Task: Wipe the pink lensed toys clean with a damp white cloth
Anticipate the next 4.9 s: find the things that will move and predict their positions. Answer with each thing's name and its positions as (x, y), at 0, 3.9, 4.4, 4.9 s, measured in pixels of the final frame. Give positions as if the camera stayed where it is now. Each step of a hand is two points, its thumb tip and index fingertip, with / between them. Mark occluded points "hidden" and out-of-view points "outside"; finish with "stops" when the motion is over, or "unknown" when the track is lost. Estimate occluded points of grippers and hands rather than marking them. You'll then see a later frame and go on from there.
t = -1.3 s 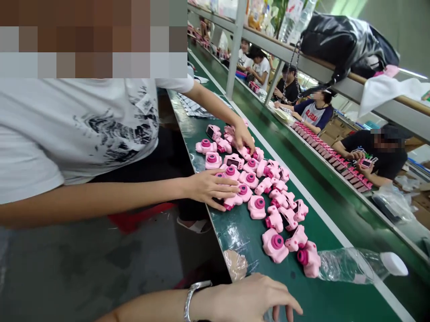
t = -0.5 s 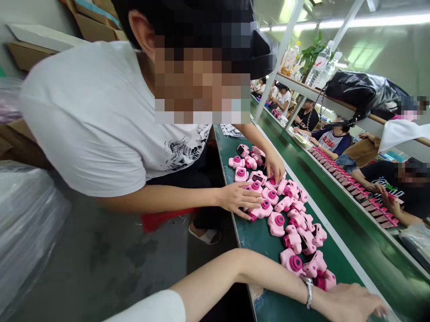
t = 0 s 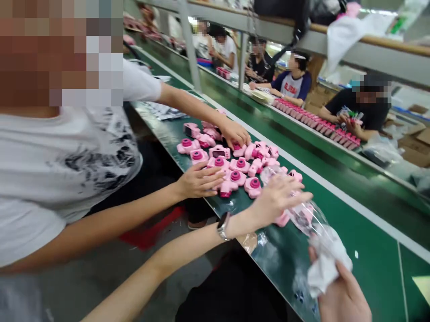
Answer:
clear plastic bottle with white cap: (304, 215) hidden hidden (332, 225)

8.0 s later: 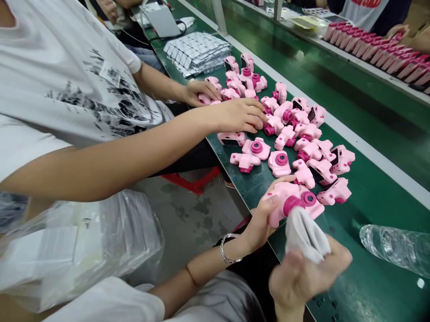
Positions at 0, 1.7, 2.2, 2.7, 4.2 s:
pink toy camera: (293, 202) (283, 221) (290, 246) (271, 236) (290, 268)
white cloth: (306, 236) (333, 252) (324, 234) hidden (335, 253)
left hand: (280, 195)/(300, 168) (274, 206)/(307, 212) (287, 264)/(318, 194) (274, 265)/(292, 186) (296, 258)/(300, 253)
right hand: (291, 245)/(282, 243) (346, 246)/(315, 241) (312, 244)/(303, 269) unknown

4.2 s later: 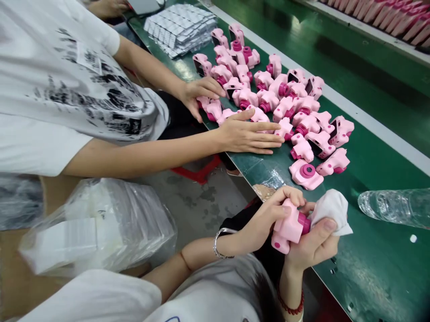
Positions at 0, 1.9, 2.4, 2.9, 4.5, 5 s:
pink toy camera: (289, 225) (311, 262) (301, 216) (293, 210) (285, 197) (280, 223)
white cloth: (331, 212) hidden hidden (327, 231) (294, 217) (308, 229)
left hand: (294, 215)/(298, 213) (318, 255)/(314, 244) (300, 289)/(318, 179) (297, 208)/(310, 180) (278, 171)/(314, 194) (274, 196)/(323, 194)

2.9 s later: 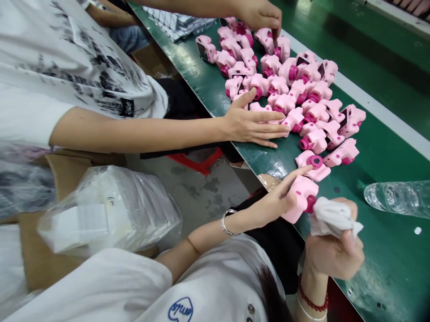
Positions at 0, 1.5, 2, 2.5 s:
pink toy camera: (300, 198) (292, 185) (288, 209) (290, 199)
white cloth: (334, 218) (301, 204) (315, 215) (341, 225)
left hand: (306, 194)/(318, 169) (286, 158)/(322, 183) (283, 181)/(332, 183) (284, 157)/(324, 145)
right hand: (338, 230)/(313, 216) (293, 227)/(292, 226) (318, 238)/(302, 229) (349, 237)/(326, 217)

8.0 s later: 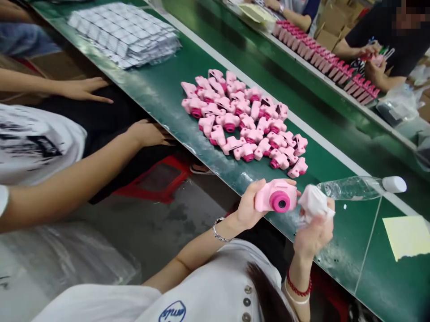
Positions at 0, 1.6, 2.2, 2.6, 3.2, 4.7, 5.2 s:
pink toy camera: (276, 197) (320, 194) (319, 192) (323, 194) (309, 189) (303, 199) (312, 217)
white cloth: (314, 203) (333, 220) (327, 212) (325, 215) (326, 214) (332, 202) (337, 217)
left hand: (273, 180)/(297, 187) (317, 168)/(329, 180) (328, 186)/(320, 173) (323, 179)/(330, 178) (293, 170)/(319, 182) (299, 183)/(304, 186) (308, 235)/(323, 192)
right hand: (315, 211)/(302, 197) (311, 223)/(315, 224) (340, 215)/(321, 207) (339, 219)/(320, 210) (339, 221)/(322, 208) (341, 207)/(326, 198) (342, 216)/(327, 209)

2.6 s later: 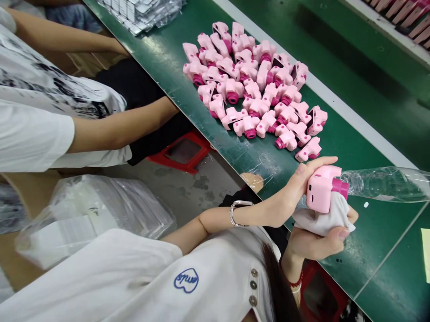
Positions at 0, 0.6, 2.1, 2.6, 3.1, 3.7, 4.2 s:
pink toy camera: (325, 189) (312, 179) (297, 191) (307, 215) (307, 188) (315, 186) (316, 198)
white cloth: (326, 216) (327, 216) (340, 202) (344, 223) (309, 202) (325, 208) (340, 202)
left hand: (326, 167)/(343, 167) (294, 152)/(328, 171) (293, 169)/(303, 175) (298, 236)/(331, 186) (312, 171)/(319, 170) (319, 173)/(316, 166) (317, 206)/(322, 179)
right hand: (345, 227)/(320, 208) (343, 230)/(324, 206) (353, 212)/(333, 194) (351, 223)/(333, 208) (306, 218)/(302, 217) (318, 216)/(328, 201) (327, 210)/(337, 191)

